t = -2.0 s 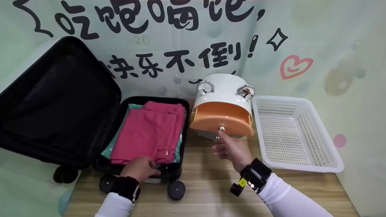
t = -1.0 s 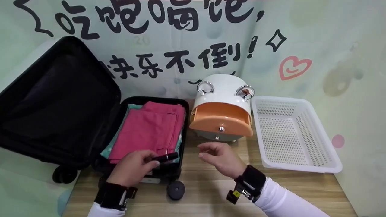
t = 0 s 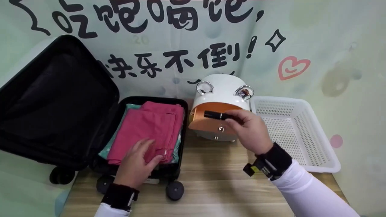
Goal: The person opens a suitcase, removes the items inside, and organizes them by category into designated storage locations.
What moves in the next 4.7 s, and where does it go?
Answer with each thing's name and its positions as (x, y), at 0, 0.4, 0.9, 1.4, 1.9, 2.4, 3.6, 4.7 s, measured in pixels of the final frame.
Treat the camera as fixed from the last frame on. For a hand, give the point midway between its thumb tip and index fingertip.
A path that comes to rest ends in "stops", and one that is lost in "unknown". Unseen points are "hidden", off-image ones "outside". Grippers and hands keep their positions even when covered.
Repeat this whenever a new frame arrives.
black lipstick tube: (217, 116) (234, 111) (233, 116) (235, 117) hidden hidden hidden hidden
orange drawer: (220, 122) (220, 122) (220, 122) (220, 122) (220, 122) (220, 122) (220, 121) (220, 114)
left hand: (158, 143) (148, 145) unknown
right hand: (223, 114) (237, 107) (238, 111) (239, 113) (239, 113) (238, 112) (218, 132) (220, 120)

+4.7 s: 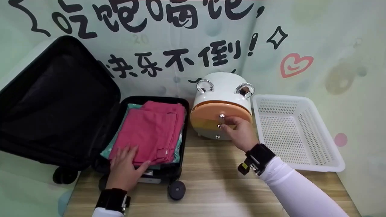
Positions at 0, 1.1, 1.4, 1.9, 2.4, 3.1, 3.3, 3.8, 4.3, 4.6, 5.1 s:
yellow drawer: (211, 125) (211, 125) (211, 125) (218, 124) (216, 125) (220, 127) (221, 127) (221, 129) (221, 131) stops
right hand: (221, 119) (226, 119) (226, 119) (218, 127) (217, 125) (216, 129) (216, 130) (216, 133) (216, 136) (215, 138) (215, 142)

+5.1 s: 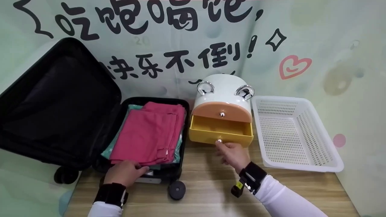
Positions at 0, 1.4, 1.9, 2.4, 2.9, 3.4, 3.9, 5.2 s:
small round white jar: hidden hidden hidden (157, 161) (185, 149) (201, 152) (222, 136) (233, 129)
left hand: (144, 169) (150, 171) (151, 171) (159, 159) (186, 143) (200, 145) (170, 140) (145, 144)
right hand: (215, 142) (216, 148) (217, 147) (217, 146) (205, 146) (203, 149) (225, 132) (233, 126)

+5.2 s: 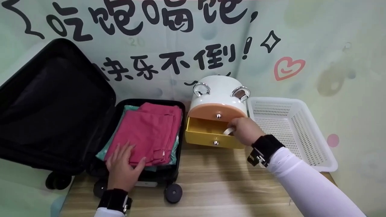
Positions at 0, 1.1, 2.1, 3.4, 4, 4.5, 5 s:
right hand: (230, 128) (224, 128) (214, 145) (213, 140) (214, 137) (214, 133) (214, 129)

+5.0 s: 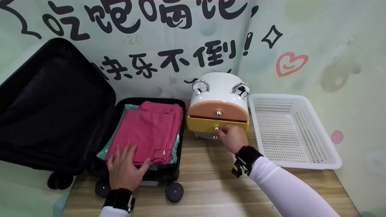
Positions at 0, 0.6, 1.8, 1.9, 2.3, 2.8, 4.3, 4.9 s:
folded pink shorts: (145, 133) (145, 133) (148, 134) (147, 134) (147, 134) (147, 134) (149, 134) (184, 131)
left hand: (143, 147) (143, 147) (118, 135) (119, 136) (120, 137) (120, 139) (130, 146) (145, 146)
right hand: (215, 128) (215, 126) (181, 133) (178, 132) (173, 132) (165, 132) (166, 131) (204, 126)

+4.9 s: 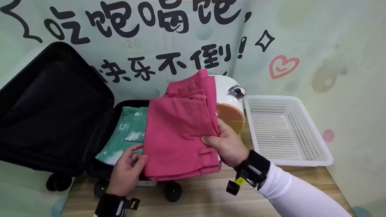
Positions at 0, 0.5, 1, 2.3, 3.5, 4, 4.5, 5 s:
folded pink shorts: (183, 130) (249, 127) (312, 118) (275, 135) (279, 136) stops
green tie-dye garment: (125, 136) (125, 136) (125, 136) (125, 136) (125, 136) (144, 138) (135, 137) (134, 136)
left hand: (144, 146) (138, 145) (135, 148) (138, 148) (121, 139) (111, 139) (112, 144) (116, 146)
right hand: (201, 125) (267, 126) (327, 114) (290, 127) (232, 150) (186, 147) (170, 135) (167, 133)

